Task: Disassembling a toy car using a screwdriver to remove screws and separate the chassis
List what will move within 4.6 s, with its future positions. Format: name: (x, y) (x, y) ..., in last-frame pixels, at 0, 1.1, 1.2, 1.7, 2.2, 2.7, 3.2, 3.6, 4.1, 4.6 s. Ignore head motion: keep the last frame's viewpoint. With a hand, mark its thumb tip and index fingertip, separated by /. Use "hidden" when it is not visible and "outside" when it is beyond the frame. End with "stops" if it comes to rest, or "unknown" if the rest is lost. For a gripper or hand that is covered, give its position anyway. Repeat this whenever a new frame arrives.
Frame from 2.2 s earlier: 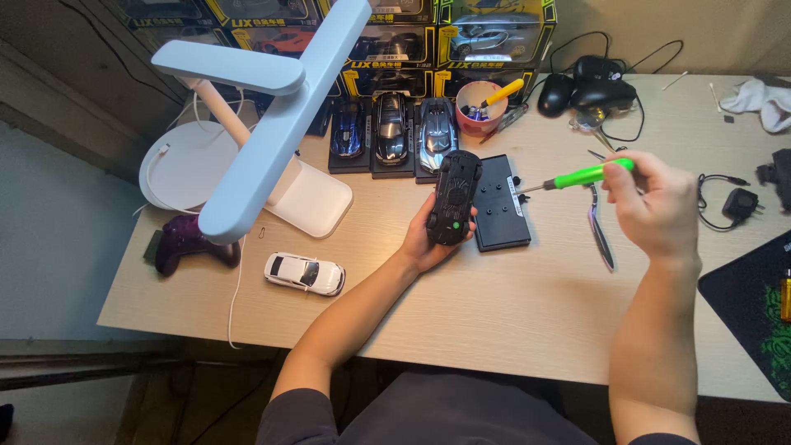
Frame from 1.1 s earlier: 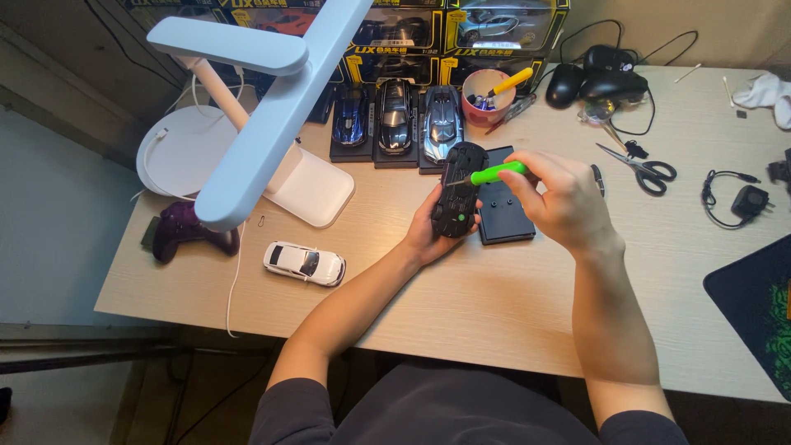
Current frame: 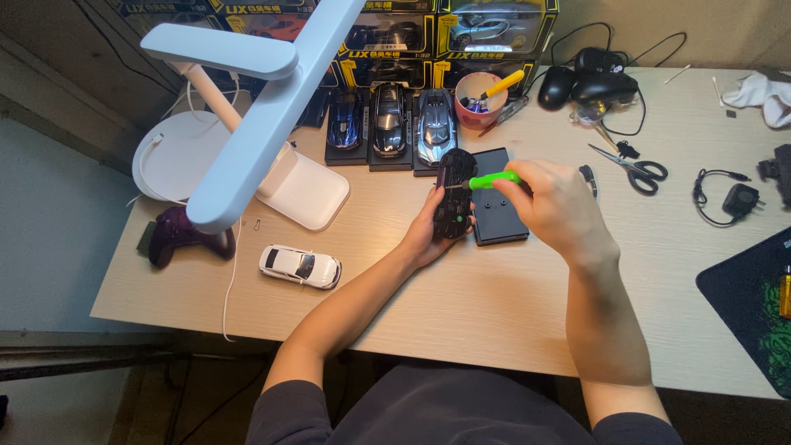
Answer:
left hand: (443, 189)/(452, 185) (443, 186)/(469, 195) (443, 186)/(469, 196) (445, 187)/(462, 192) (445, 187)/(458, 190) (446, 188)/(459, 190) (447, 188)/(457, 189) (445, 187)/(458, 188) (445, 187)/(459, 187) (446, 188)/(464, 192)
right hand: (500, 177)/(510, 179) (495, 159)/(505, 166) (502, 166)/(502, 159) (498, 160)/(508, 168) (500, 177)/(509, 157) (497, 163)/(507, 164) (503, 180)/(503, 148) (505, 179)/(512, 151) (497, 181)/(509, 153) (501, 165)/(510, 174)

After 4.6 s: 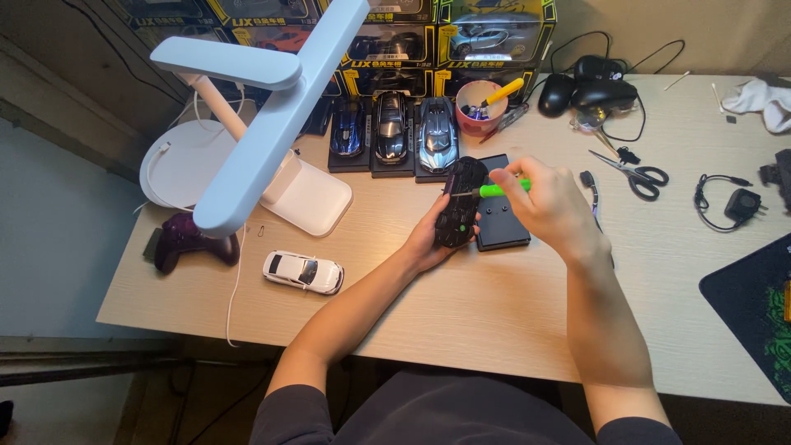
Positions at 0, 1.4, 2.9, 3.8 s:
right hand: (501, 171)/(510, 181) (489, 184)/(513, 157) (499, 190)/(509, 162) (507, 177)/(514, 163)

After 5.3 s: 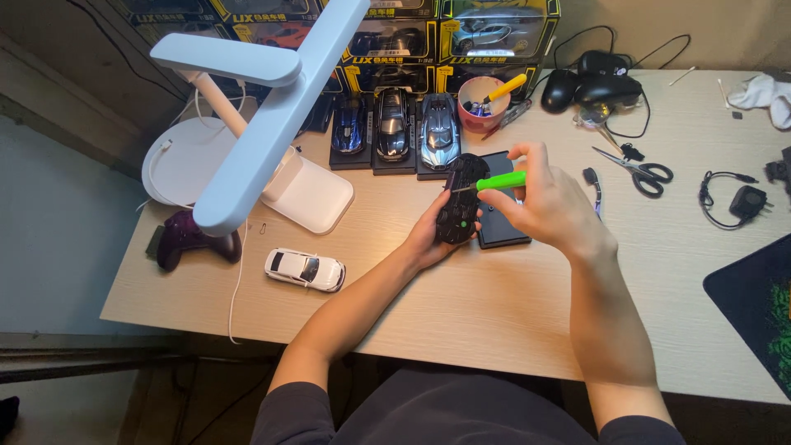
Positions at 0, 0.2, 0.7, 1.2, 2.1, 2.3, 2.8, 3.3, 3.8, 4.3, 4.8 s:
dark purple toy car with black chassis: (461, 199) (461, 198) (461, 200) (462, 200) (459, 199) (462, 199) (459, 198) (456, 195) (422, 164) (427, 175) (432, 190)
green-handled screwdriver: (489, 183) (490, 186) (491, 185) (491, 184) (488, 185) (492, 185) (489, 183) (514, 169) (466, 211) (466, 211) (505, 183)
left hand: (449, 188)/(476, 200) (447, 189)/(473, 200) (447, 190)/(474, 201) (451, 192)/(469, 196) (446, 189)/(474, 200) (447, 189)/(476, 202) (446, 188)/(474, 201) (436, 185)/(471, 197) (431, 182)/(414, 147) (431, 195)/(413, 159) (438, 191)/(434, 168)
right hand: (492, 192)/(516, 164) (506, 183)/(516, 163) (499, 174)/(519, 156) (503, 172)/(515, 167) (499, 191)/(506, 169) (507, 170)/(514, 173) (502, 183)/(510, 160) (528, 157)/(532, 152) (453, 204)/(437, 177) (446, 185)/(438, 184) (497, 147)/(477, 159)

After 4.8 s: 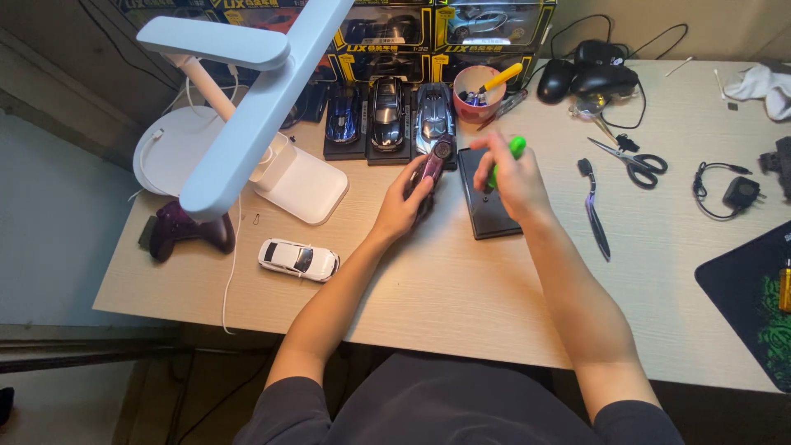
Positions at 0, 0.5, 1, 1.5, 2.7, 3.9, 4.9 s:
green-handled screwdriver: (501, 168) (510, 153) (496, 165) (477, 171) stops
left hand: (433, 177)/(429, 153) (403, 165)/(417, 156) (403, 161)/(439, 166) (408, 163)/(444, 172) stops
right hand: (493, 132)/(473, 144) (505, 155)/(526, 148) (509, 151)/(509, 160) (484, 164)/(487, 170) (483, 175)/(498, 176) (485, 157)/(498, 168) (493, 174)/(497, 153)

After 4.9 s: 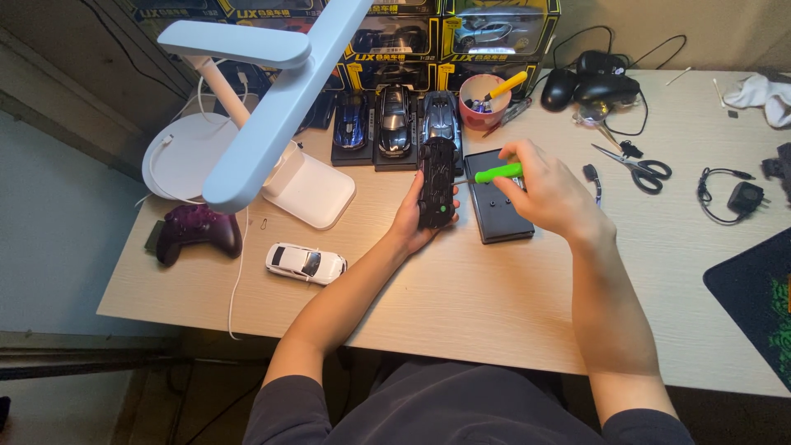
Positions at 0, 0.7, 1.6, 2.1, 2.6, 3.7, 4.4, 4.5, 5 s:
right hand: (502, 180)/(506, 159) (502, 171)/(508, 181) (505, 177)/(504, 167) (496, 182)/(506, 174) (491, 185)/(496, 168) (503, 174)/(527, 206) (497, 187)/(498, 175) (487, 189)/(499, 166) (493, 182)/(489, 173)

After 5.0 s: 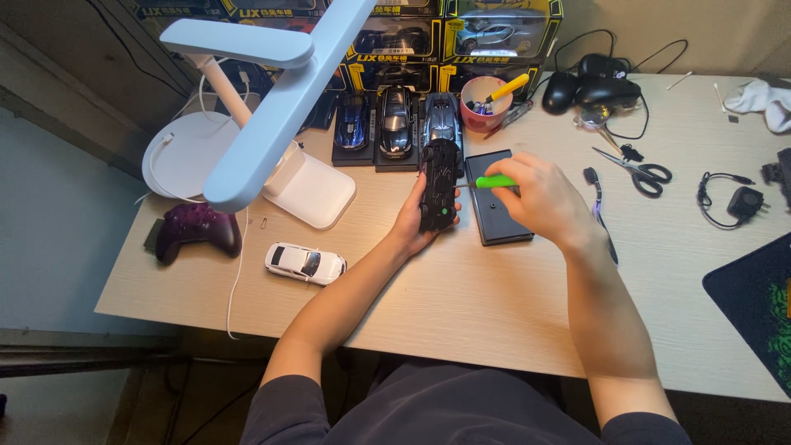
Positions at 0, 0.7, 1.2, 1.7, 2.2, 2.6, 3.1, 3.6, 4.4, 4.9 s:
right hand: (494, 184)/(490, 175) (494, 175)/(511, 180) (494, 186)/(508, 180) (495, 189)/(501, 176) (496, 185)/(495, 167) (508, 185)/(501, 178) (504, 181)/(509, 185) (500, 180)/(522, 202) (495, 182)/(496, 173) (498, 185)/(496, 179)

